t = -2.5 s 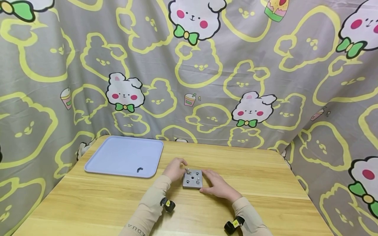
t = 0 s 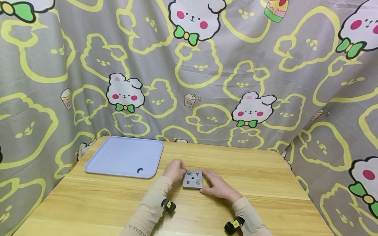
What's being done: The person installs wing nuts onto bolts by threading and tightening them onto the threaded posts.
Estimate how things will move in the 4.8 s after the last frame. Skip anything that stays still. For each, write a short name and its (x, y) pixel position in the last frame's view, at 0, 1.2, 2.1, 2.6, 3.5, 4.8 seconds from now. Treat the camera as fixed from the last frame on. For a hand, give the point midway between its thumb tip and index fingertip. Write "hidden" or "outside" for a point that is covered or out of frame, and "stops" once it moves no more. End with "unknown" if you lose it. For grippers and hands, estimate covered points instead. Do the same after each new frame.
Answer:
left hand: (185, 172) (188, 175) (188, 175) (185, 173) (188, 174) (177, 156)

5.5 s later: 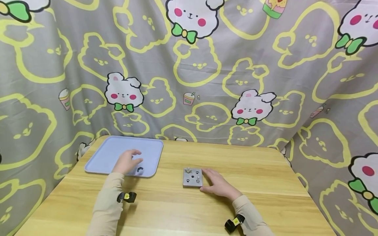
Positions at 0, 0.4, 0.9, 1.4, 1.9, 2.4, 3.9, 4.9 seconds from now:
black wing nut: (140, 169) (140, 168) (140, 168) (141, 158) (145, 144) (170, 140) (203, 166) (204, 166)
left hand: (141, 157) (139, 168) (138, 171) (139, 159) (144, 146) (169, 141) (204, 167) (202, 167)

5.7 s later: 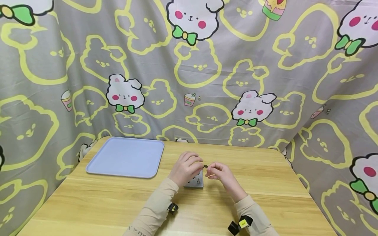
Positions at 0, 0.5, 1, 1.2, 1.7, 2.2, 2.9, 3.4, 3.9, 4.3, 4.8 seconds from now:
black wing nut: (205, 167) (203, 164) (201, 167) (202, 168) (202, 169) (204, 167) (201, 173) (199, 176) stops
left hand: (203, 167) (200, 165) (199, 167) (200, 168) (201, 168) (193, 162) (186, 178) (187, 179) unknown
right hand: (208, 171) (207, 167) (206, 168) (205, 169) (206, 169) (207, 169) (204, 174) (202, 177) stops

